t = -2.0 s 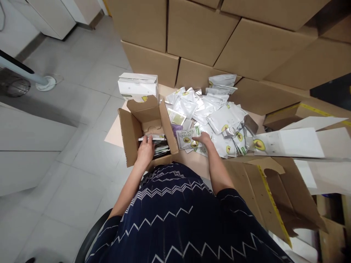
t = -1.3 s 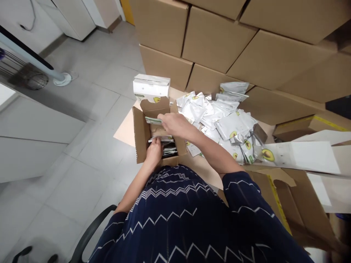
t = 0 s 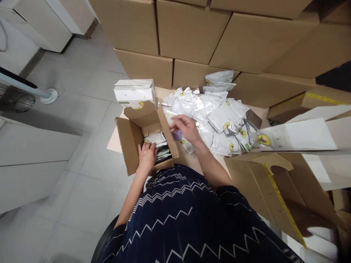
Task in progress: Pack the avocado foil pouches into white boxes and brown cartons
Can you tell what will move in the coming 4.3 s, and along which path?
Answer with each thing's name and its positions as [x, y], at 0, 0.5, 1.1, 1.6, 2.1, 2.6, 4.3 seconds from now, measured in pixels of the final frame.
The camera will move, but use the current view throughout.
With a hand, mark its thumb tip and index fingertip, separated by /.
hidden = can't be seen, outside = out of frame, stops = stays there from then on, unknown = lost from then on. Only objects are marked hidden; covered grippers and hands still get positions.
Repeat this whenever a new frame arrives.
avocado foil pouch: [188, 145] [188, 145] [188, 145] [191, 140] [190, 142] [174, 111] [152, 133]
left hand: [156, 149]/[156, 143] [158, 149]/[158, 144] [158, 148]/[158, 145] [158, 149]/[158, 145] [158, 149]/[158, 145] [158, 149]/[158, 145] [150, 135]/[149, 136]
right hand: [174, 121]/[169, 121] [194, 149]/[195, 151] [196, 150]/[191, 140] [200, 140]/[197, 138] [197, 142]/[197, 140] [189, 120]/[183, 113] [157, 136]/[154, 134]

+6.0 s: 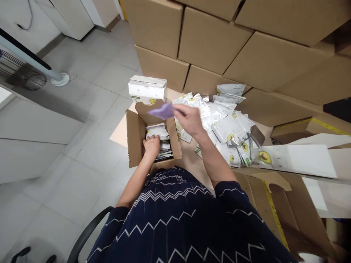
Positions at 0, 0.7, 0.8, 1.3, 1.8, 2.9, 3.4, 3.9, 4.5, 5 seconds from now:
purple sachet: [162, 112] [153, 128] [152, 129] [156, 125] [156, 125] hidden hidden hidden hidden hidden
yellow-green sachet: hidden hidden hidden [181, 121] hidden [155, 132] [158, 128] [154, 127] stops
avocado foil pouch: hidden hidden hidden [184, 132] [184, 132] [184, 132] [184, 132] [185, 129] [161, 120] [156, 130]
left hand: [156, 140]/[158, 140] [153, 138]/[154, 138] [152, 138]/[153, 137] [152, 138]/[154, 138] [151, 134]/[152, 133] [151, 130]/[149, 128] [155, 128]/[156, 126] [157, 129]/[157, 125] [159, 149]/[160, 146] [154, 147]/[156, 148]

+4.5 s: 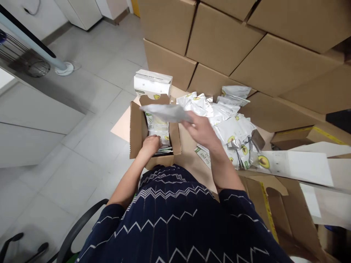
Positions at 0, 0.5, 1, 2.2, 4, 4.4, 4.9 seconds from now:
avocado foil pouch: [166, 113] [159, 125] [156, 131] [160, 129] hidden hidden hidden
avocado foil pouch: [199, 107] [199, 107] [199, 107] [192, 120] hidden [158, 131] [158, 131]
left hand: [160, 144]/[161, 142] [155, 142]/[156, 144] [156, 136]/[158, 133] [155, 139]/[158, 135] [154, 138]/[156, 138] stops

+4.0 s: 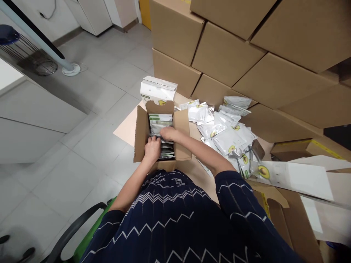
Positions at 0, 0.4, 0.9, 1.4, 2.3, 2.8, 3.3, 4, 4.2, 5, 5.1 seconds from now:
avocado foil pouch: [228, 141] [228, 141] [228, 141] [229, 141] [165, 132] [158, 133] [156, 135] [157, 134] [157, 134] [159, 137] [159, 137]
left hand: [157, 142]/[159, 142] [157, 142]/[160, 139] [156, 141]/[158, 140] [158, 142]/[160, 143] [158, 146]/[160, 142] [156, 146]/[159, 145] [157, 146]/[160, 145] [157, 146]/[160, 145] [158, 145]/[160, 145] [159, 155]/[157, 156] [158, 155]/[155, 157]

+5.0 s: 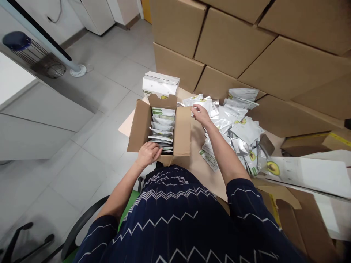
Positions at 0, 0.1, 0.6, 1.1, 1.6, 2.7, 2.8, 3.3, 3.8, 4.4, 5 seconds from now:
brown carton: [161, 130] [160, 130] [163, 144] [160, 144] [162, 143] [160, 140] [157, 137] [148, 107] [150, 103] [148, 101] [146, 102]
brown carton: [288, 221] [288, 221] [288, 221] [288, 221] [288, 221] [288, 221] [288, 221] [288, 221] [288, 221] [288, 221] [296, 223]
left hand: [162, 150]/[159, 151] [160, 150]/[157, 153] [136, 136]/[135, 133] [137, 135]/[136, 131] [137, 153]/[145, 147] [151, 155]/[143, 139] [147, 151]/[140, 134] [133, 113]/[133, 96] [136, 108]/[136, 91] [143, 110]/[143, 94] [185, 146]/[191, 149]
right hand: [189, 108]/[190, 106] [188, 106]/[187, 105] [193, 154]/[194, 154] [182, 135]/[179, 130] [191, 147]/[181, 140] [179, 152]/[178, 127] [175, 149]/[175, 125] [153, 122]/[166, 106] [154, 117]/[168, 103] [185, 151]/[185, 145] [269, 212]/[265, 210]

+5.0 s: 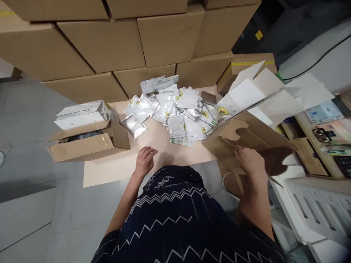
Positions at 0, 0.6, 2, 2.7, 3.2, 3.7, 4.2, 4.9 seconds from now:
brown carton: [250, 146] [143, 141] [152, 159] [159, 156] [161, 151] stops
avocado foil pouch: [178, 127] [178, 127] [178, 127] [178, 127] [178, 127] [188, 128] [186, 125] [164, 153]
left hand: [151, 155]/[158, 153] [121, 174]/[124, 171] [173, 178]/[170, 176] [178, 179]/[175, 174] [174, 178]/[172, 174] [176, 176]/[174, 174] [176, 176]/[173, 175] [174, 176]/[171, 176]
right hand: [236, 151]/[234, 150] [167, 158]/[155, 159] [171, 154]/[164, 139] [171, 152]/[165, 142] [203, 143]/[196, 131] [193, 132]/[187, 118] [190, 130]/[191, 130] [172, 142]/[166, 143]

